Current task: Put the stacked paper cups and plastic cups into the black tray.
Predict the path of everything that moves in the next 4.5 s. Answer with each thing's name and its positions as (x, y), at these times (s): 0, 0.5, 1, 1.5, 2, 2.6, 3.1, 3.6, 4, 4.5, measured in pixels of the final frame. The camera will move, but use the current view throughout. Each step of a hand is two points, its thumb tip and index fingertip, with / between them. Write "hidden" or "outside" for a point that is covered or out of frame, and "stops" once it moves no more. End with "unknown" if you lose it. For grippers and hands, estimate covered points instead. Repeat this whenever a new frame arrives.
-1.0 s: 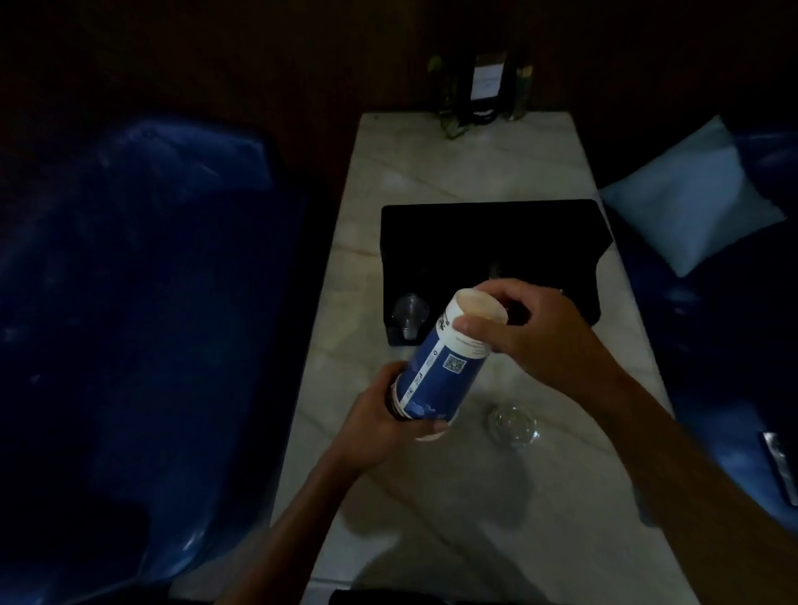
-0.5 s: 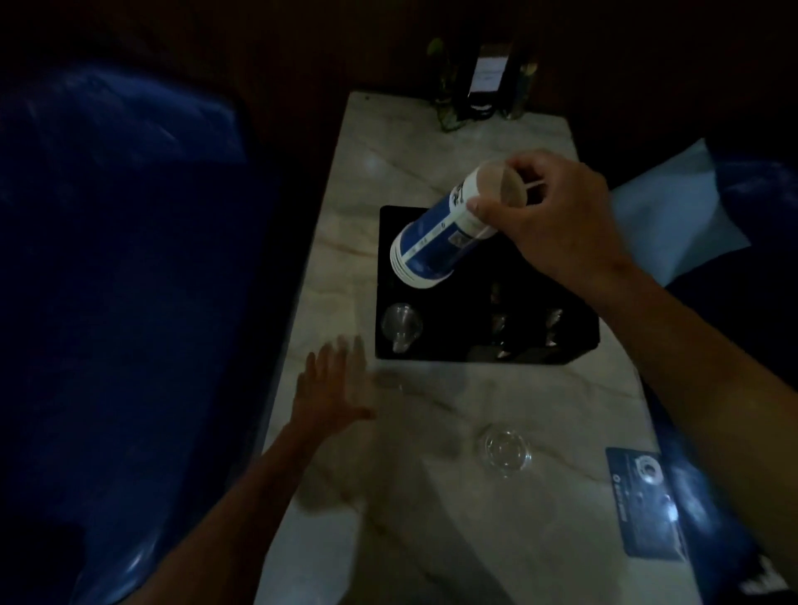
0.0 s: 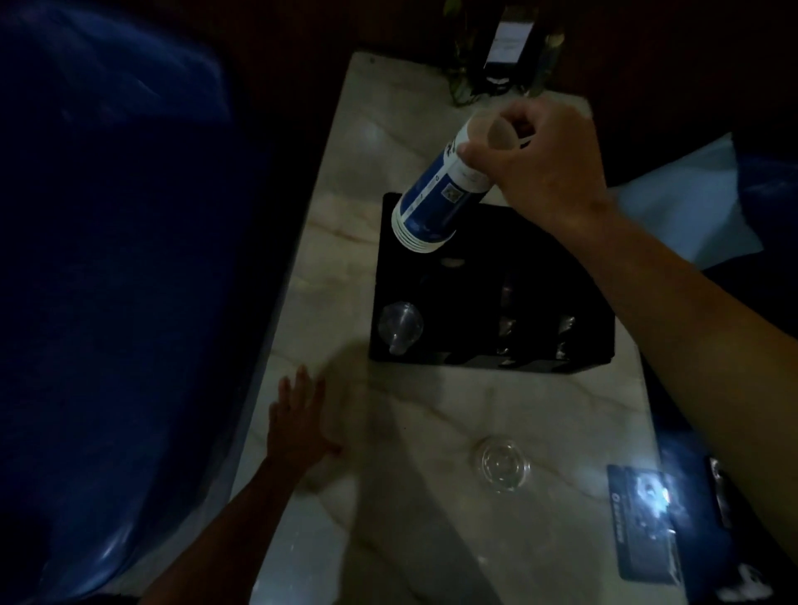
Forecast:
stack of blue and white paper cups: (450, 187) (411, 238) (408, 246) (411, 252) stops
clear plastic cup: (503, 463) (503, 463) (503, 463) (503, 463) (503, 463) (495, 460) (502, 465) (427, 427) (401, 323) (397, 323)
right hand: (459, 138)/(489, 122) (398, 217)/(422, 201) (397, 238)/(415, 230) (422, 229)/(439, 197) (526, 436)/(543, 406) (475, 475)/(515, 444) (482, 481)/(510, 445) (417, 455)/(423, 379) (397, 350)/(398, 289) (395, 346)/(397, 300)

